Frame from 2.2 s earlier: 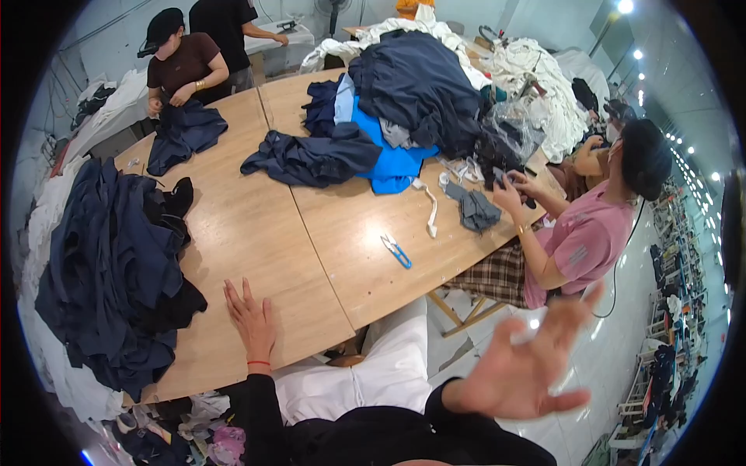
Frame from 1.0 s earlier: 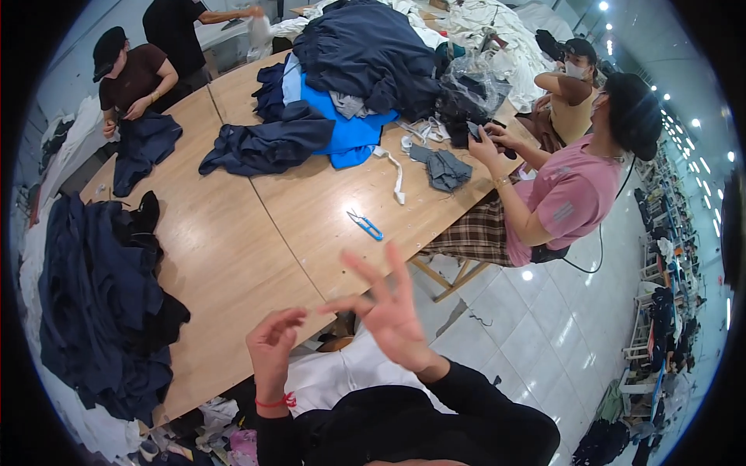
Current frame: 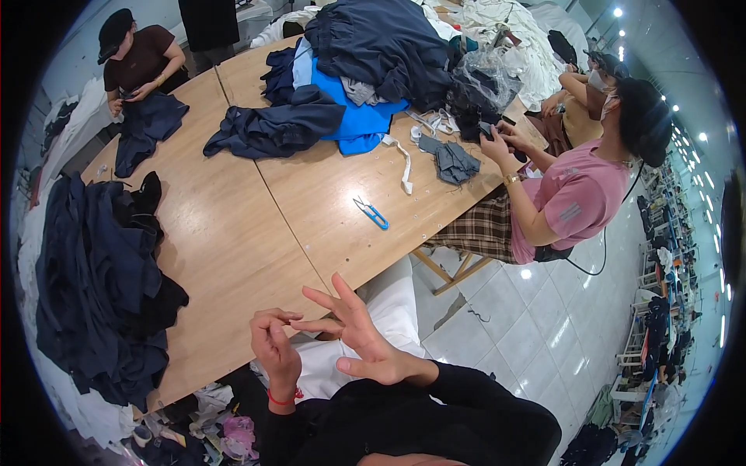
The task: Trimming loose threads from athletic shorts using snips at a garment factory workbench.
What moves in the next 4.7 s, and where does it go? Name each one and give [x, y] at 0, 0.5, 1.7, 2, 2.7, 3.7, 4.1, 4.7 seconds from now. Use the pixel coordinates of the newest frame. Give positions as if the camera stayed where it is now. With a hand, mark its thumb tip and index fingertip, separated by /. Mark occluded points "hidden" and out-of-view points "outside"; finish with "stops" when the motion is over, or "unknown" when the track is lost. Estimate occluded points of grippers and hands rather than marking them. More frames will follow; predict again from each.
left hand: [276, 320]/[284, 323] [298, 323]/[296, 320] [306, 327]/[304, 326] [311, 326]/[306, 325] [279, 301]/[261, 281] stops
right hand: [337, 363]/[339, 271] [344, 350]/[345, 264] [339, 344]/[342, 266] [336, 343]/[342, 264] [362, 238]/[380, 205] [366, 231]/[370, 212] [366, 231]/[371, 212] [369, 230]/[372, 219]

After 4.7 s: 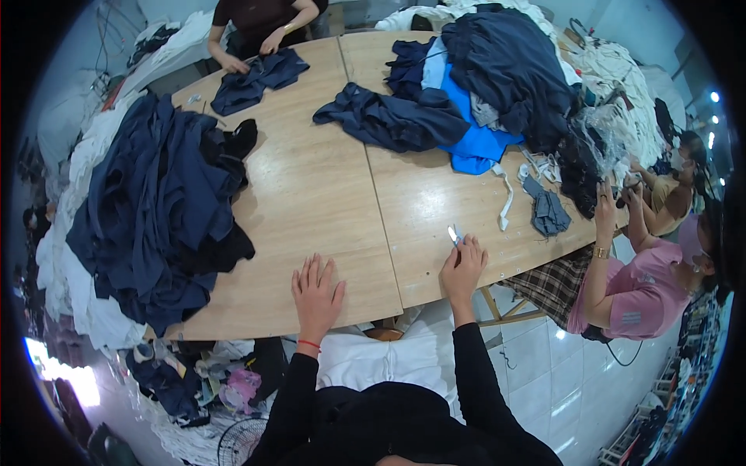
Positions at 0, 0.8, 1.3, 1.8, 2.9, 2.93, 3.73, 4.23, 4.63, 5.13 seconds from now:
blue thread snips: [457, 240] [454, 242] [483, 256] [477, 268] [391, 255] [377, 256] [440, 312] [401, 331] [371, 333] [398, 319]
navy athletic shorts with logo: [392, 120] [392, 120] [353, 232] [311, 115] [293, 235] [296, 233] [318, 265] [314, 249] [332, 239] [352, 240]
left hand: [341, 284]/[329, 262] [418, 168]/[416, 158] [279, 257]/[268, 249] [356, 150]/[380, 113] [295, 300]/[287, 292] [295, 297]/[289, 290] [290, 329]/[277, 319] [352, 327]/[352, 310] [349, 319]/[331, 291] [381, 328]/[370, 308]
right hand: [454, 251]/[460, 241] [462, 249]/[465, 246] [479, 254]/[486, 254] [481, 254]/[485, 247] [384, 259]/[391, 244] [367, 262]/[375, 245] [418, 315]/[430, 277] [360, 327]/[362, 290] [375, 324]/[358, 296] [407, 303]/[419, 284]

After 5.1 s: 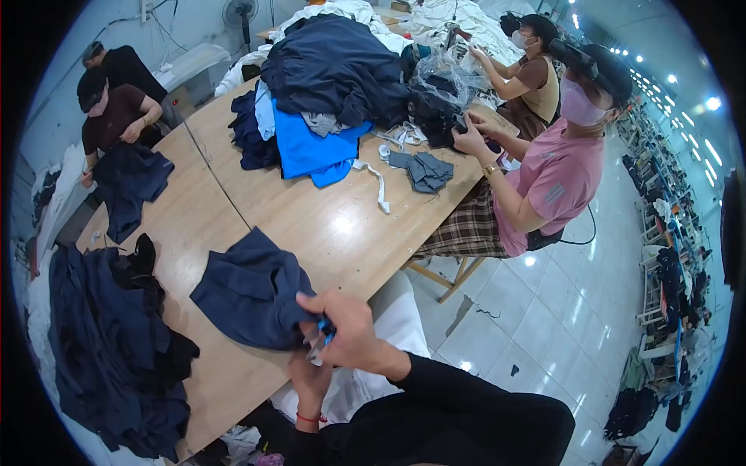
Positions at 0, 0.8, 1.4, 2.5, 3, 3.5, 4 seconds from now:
blue thread snips: [321, 338] [383, 289] [385, 131] [382, 243] [386, 247] [385, 262] [381, 254]
navy athletic shorts with logo: [256, 294] [283, 295] [233, 234] [264, 277] stops
left hand: [331, 354]/[312, 343] [240, 391]/[226, 362] [75, 257]/[59, 233] [269, 371]/[237, 366] [269, 376]/[234, 364] stops
right hand: [308, 320]/[303, 299] [374, 291]/[371, 277] [333, 124]/[331, 84] [360, 244]/[361, 240] [365, 245]/[364, 243] [371, 253]/[375, 249] [365, 249]/[366, 247]

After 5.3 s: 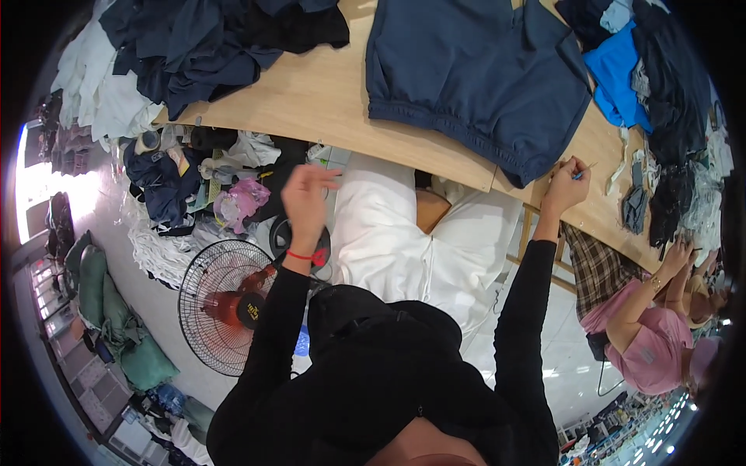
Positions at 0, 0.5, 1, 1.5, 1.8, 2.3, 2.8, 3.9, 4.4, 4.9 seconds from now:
blue thread snips: [579, 174] [564, 185] [541, 237] [517, 194] [565, 223] [593, 267] [590, 268] [589, 269] [573, 276] [479, 206]
navy athletic shorts with logo: [478, 76] [474, 67] [481, 105] [475, 101] [472, 98] [473, 102] [460, 108] [460, 108] [477, 103] [472, 105]
left hand: [322, 177]/[319, 168] [391, 134]/[381, 101] [400, 127]/[386, 127] [401, 125]/[386, 105] [405, 128]/[388, 104] [396, 121]/[391, 97] [336, 119]/[333, 106] [315, 120]/[319, 111] [395, 132]/[380, 104] [430, 186]/[414, 139]
right hand: [573, 158]/[572, 157] [564, 166]/[570, 165] [543, 209]/[539, 202] [508, 179]/[510, 165] [571, 204]/[561, 191] [592, 258]/[607, 260] [586, 257]/[601, 259] [587, 260]/[600, 261] [575, 252]/[586, 247] [446, 178]/[457, 160]

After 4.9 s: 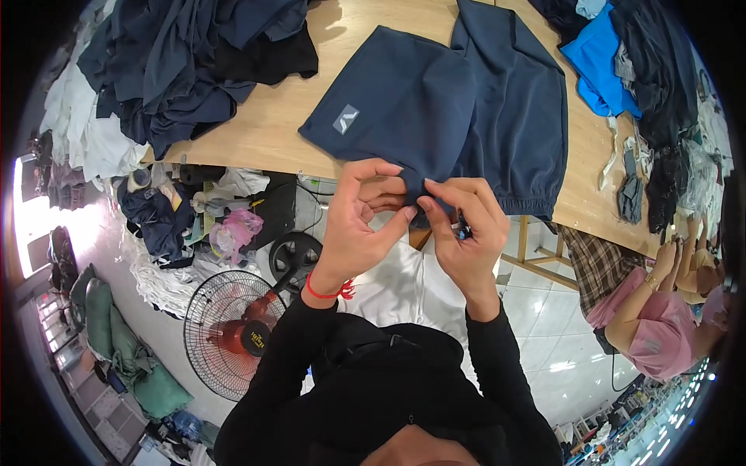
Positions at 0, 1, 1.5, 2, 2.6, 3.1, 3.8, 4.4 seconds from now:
blue thread snips: [462, 228] [497, 217] [448, 214] [448, 214] [477, 193] [570, 207] [565, 189] [562, 199]
navy athletic shorts with logo: [452, 116] [451, 129] [450, 128] [451, 125] [455, 122] [452, 122] [444, 109] [411, 51]
left hand: [412, 211]/[389, 166] [419, 211]/[403, 175] [417, 207]/[399, 165] [417, 208]/[398, 164] [418, 206]/[413, 169] [338, 171]/[336, 169] [344, 163]/[342, 141] [385, 61]/[376, 37]
right hand: [426, 202]/[434, 184] [467, 192]/[474, 189] [426, 215]/[450, 206] [429, 211]/[449, 210] [472, 195]/[477, 191] [564, 193]/[567, 195] [560, 187]/[569, 183] [565, 191]/[573, 189]

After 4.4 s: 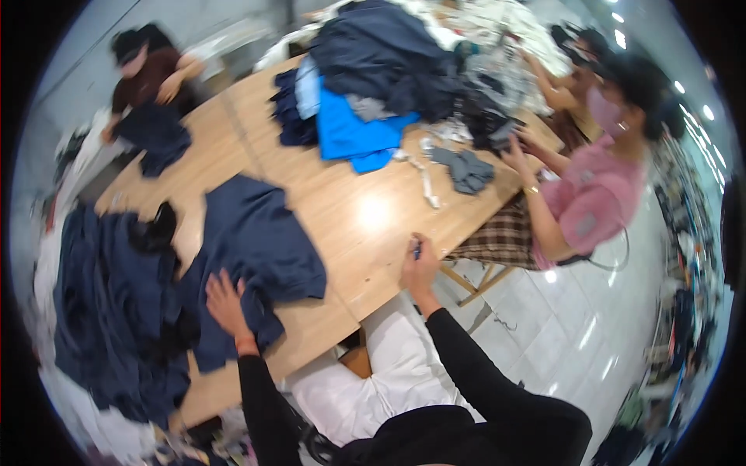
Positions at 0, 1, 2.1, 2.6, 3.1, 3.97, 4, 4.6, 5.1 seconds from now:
blue thread snips: [416, 249] [410, 248] [423, 239] [420, 316] [417, 304] [421, 295] [421, 296] [361, 388] [356, 390]
navy athletic shorts with logo: [247, 262] [254, 294] [257, 301] stops
left hand: [240, 281]/[222, 271] [215, 293]/[192, 294] [278, 392]/[269, 393] [320, 377]/[292, 373] [284, 389]/[282, 386] [242, 391]/[279, 404] [243, 392]/[279, 403] [326, 395]/[285, 393] [327, 396]/[298, 404]
right hand: [412, 243]/[416, 234] [408, 245]/[412, 234] [411, 234]/[417, 242] [403, 310]/[406, 307] [403, 297]/[404, 291] [402, 287]/[401, 280] [402, 287]/[401, 280] [331, 392]/[340, 378] [332, 391]/[342, 375]

